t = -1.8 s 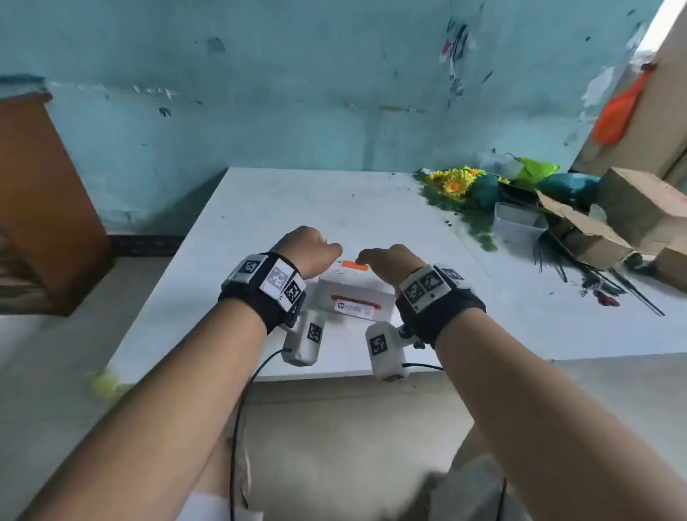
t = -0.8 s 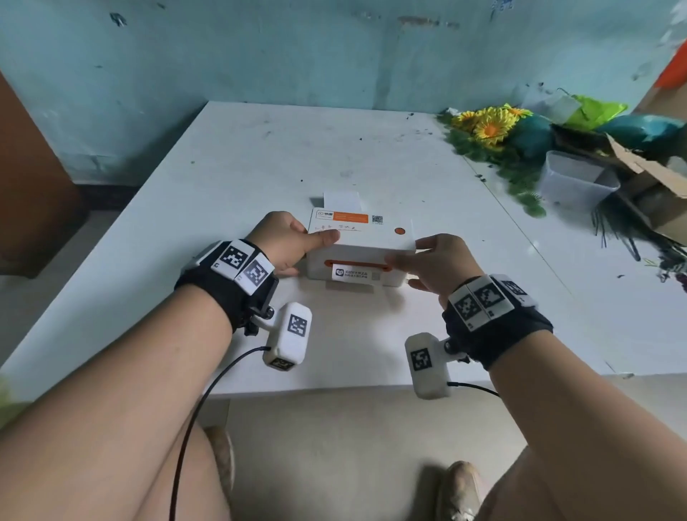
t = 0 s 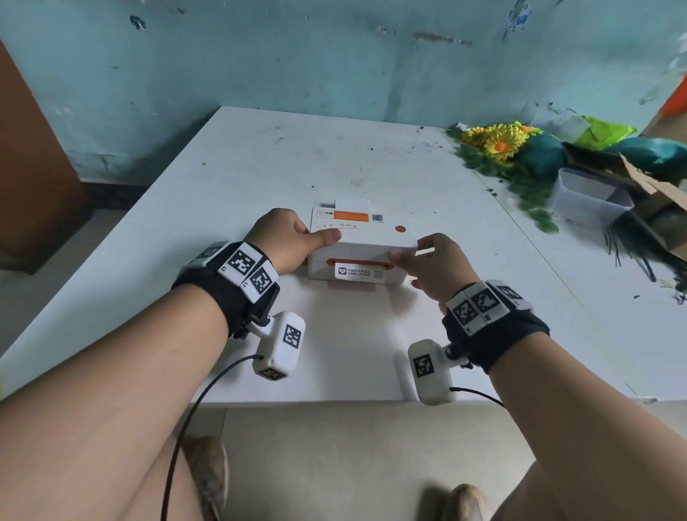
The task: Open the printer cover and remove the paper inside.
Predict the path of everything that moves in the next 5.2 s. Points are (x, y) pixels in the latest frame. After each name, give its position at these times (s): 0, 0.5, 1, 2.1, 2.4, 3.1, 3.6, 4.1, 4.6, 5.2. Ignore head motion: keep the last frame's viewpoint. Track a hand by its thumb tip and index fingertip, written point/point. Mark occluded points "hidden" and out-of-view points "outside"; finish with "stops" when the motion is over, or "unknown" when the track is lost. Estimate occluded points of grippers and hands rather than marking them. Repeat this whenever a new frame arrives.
white and orange label printer: (361, 245) (357, 245) (357, 245) (359, 253) (358, 259) (364, 247) (365, 245) (365, 243) (365, 237) (379, 250)
printed shipping label: (360, 273) (360, 273) (360, 273) (360, 273) (360, 273) (360, 273) (360, 273) (360, 273) (358, 253) (359, 256)
left hand: (342, 232)/(307, 242) (339, 236)/(303, 245) (329, 257)/(305, 247) (329, 246)/(305, 249) (332, 219)/(308, 236) (345, 217)/(304, 242) (346, 262)/(309, 244) (340, 262)/(311, 244) (340, 253)/(331, 238) (340, 238)/(341, 244)
right hand: (384, 249)/(411, 249) (393, 248)/(409, 250) (392, 246)/(408, 243) (395, 242)/(410, 246) (399, 227)/(412, 240) (387, 223)/(408, 229) (382, 218)/(396, 230) (375, 242)/(390, 244) (333, 305)/(335, 258) (378, 270)/(370, 286)

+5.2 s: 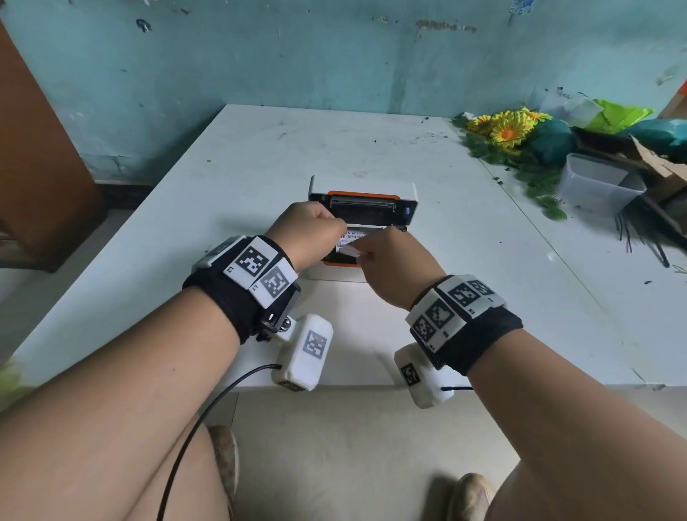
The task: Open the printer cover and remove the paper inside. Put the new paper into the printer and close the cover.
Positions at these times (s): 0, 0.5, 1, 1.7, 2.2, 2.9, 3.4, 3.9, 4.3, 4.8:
white and orange label printer: (363, 223) (363, 223) (363, 223) (363, 223) (363, 223) (363, 223) (363, 223) (369, 230) (408, 235) (421, 238)
printed shipping label: (351, 241) (380, 237) (421, 209) (484, 241) (481, 264) (470, 257) stops
left hand: (338, 227)/(339, 233) (364, 231)/(371, 244) (397, 220)/(408, 206) (452, 234)/(468, 230) (485, 226)/(474, 238) (416, 228)/(412, 236) (283, 212)/(291, 216) (297, 203)/(312, 225) (369, 220)/(379, 237) (390, 202)/(400, 216)
right hand: (377, 259)/(369, 274) (374, 239)/(369, 231) (448, 232)/(439, 226) (497, 257)/(493, 243) (492, 262)/(484, 265) (458, 239)/(449, 227) (349, 228)/(341, 226) (343, 231)/(340, 237) (443, 156)/(401, 216) (403, 190)/(402, 222)

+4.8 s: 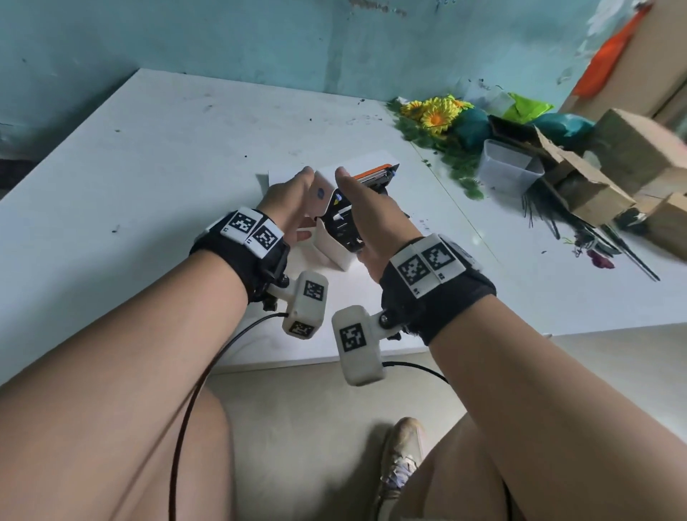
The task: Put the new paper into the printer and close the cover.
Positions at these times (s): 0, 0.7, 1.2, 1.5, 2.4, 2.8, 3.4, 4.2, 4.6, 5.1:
white and orange label printer: (349, 213) (351, 198) (352, 187) (352, 187) (352, 187) (352, 187) (352, 187) (352, 187) (360, 209) (301, 213)
stack of folded white label paper: (281, 178) (281, 178) (279, 188) (275, 189) (283, 194) (283, 189) (284, 170) (294, 175) (299, 171) (260, 158)
left hand: (318, 176)/(330, 191) (290, 173)/(304, 204) (252, 163)/(262, 188) (260, 165)/(269, 192) (275, 180)/(288, 193) (277, 193)/(285, 193) (289, 188)/(285, 187) (289, 195)/(300, 187) (329, 200)/(322, 190) (300, 161)/(294, 180)
right hand: (327, 162)/(331, 197) (324, 172)/(314, 162) (304, 188)/(304, 196) (287, 188)/(293, 200) (299, 187)/(302, 194) (298, 186)/(301, 192) (302, 184)/(291, 179) (363, 169)/(364, 147) (360, 188)/(363, 203) (298, 194)/(294, 203)

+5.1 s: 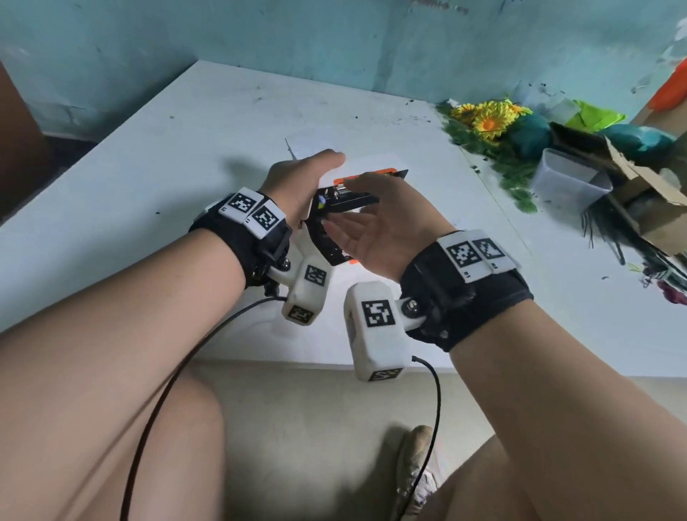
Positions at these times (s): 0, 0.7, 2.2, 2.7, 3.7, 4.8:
white and orange label printer: (343, 209) (337, 221) (333, 228) stops
stack of folded white label paper: (308, 147) (320, 147) (329, 162) (336, 165) (342, 165) (341, 169)
left hand: (346, 155)/(338, 175) (320, 155)/(321, 171) (297, 154)/(326, 187) (317, 165)/(315, 182) (326, 168)/(321, 197) (325, 170)/(322, 194)
right hand: (342, 189)/(336, 198) (397, 210)/(390, 218) (366, 178)/(361, 189) (370, 176)/(359, 194) (367, 181)/(353, 197) (369, 179)/(351, 203)

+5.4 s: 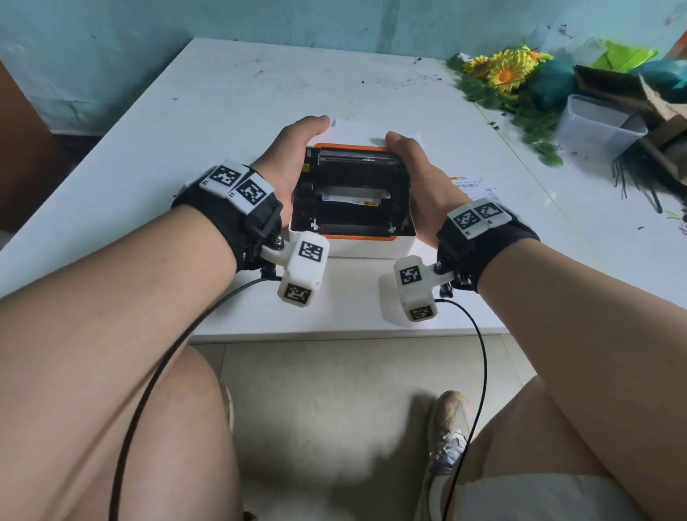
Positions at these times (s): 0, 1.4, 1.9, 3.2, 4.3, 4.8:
white and orange label printer: (355, 197) (354, 190) (354, 190) (355, 192) (363, 184) (418, 188)
stack of folded white label paper: (357, 128) (355, 126) (355, 125) (345, 131) hidden (340, 153)
left hand: (338, 119)/(339, 142) (323, 114)/(321, 154) (320, 115)/(316, 155) (316, 109)/(316, 154) (291, 133)/(313, 155) (323, 187)/(332, 157)
right hand: (383, 138)/(367, 166) (383, 124)/(371, 167) (382, 126)/(372, 168) (381, 125)/(369, 169) (401, 123)/(386, 162) (456, 133)/(440, 165)

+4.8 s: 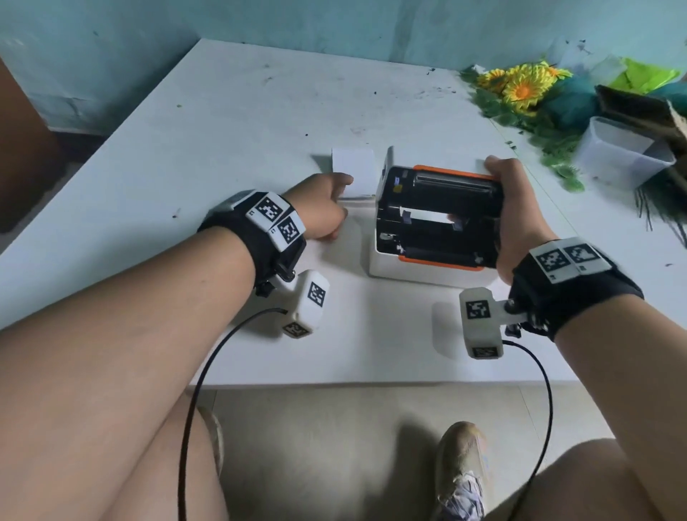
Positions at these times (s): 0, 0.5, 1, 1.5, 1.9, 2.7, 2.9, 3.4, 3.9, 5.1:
white and orange label printer: (438, 219) (431, 214) (418, 215) (392, 219) (393, 219) (389, 225) (388, 225) (386, 225) (383, 221) (381, 218)
stack of folded white label paper: (353, 174) (359, 171) (353, 183) (358, 142) (383, 140) (364, 147) (362, 146) (375, 147) stops
left hand: (334, 211)/(345, 178) (345, 201)/(353, 188) (331, 183)/(346, 189) (313, 195)/(333, 191) (349, 172)/(351, 190) (339, 184)/(360, 191) (344, 179)/(363, 192) (350, 179)/(364, 195) (344, 133)/(366, 171) (363, 154)/(367, 179)
right hand: (483, 163)/(464, 196) (473, 155)/(448, 194) (463, 157)/(443, 197) (430, 156)/(412, 197) (433, 157)/(417, 195) (426, 159)/(411, 198) (426, 161)/(411, 197) (428, 157)/(399, 191) (430, 153)/(405, 198) (429, 152)/(400, 197)

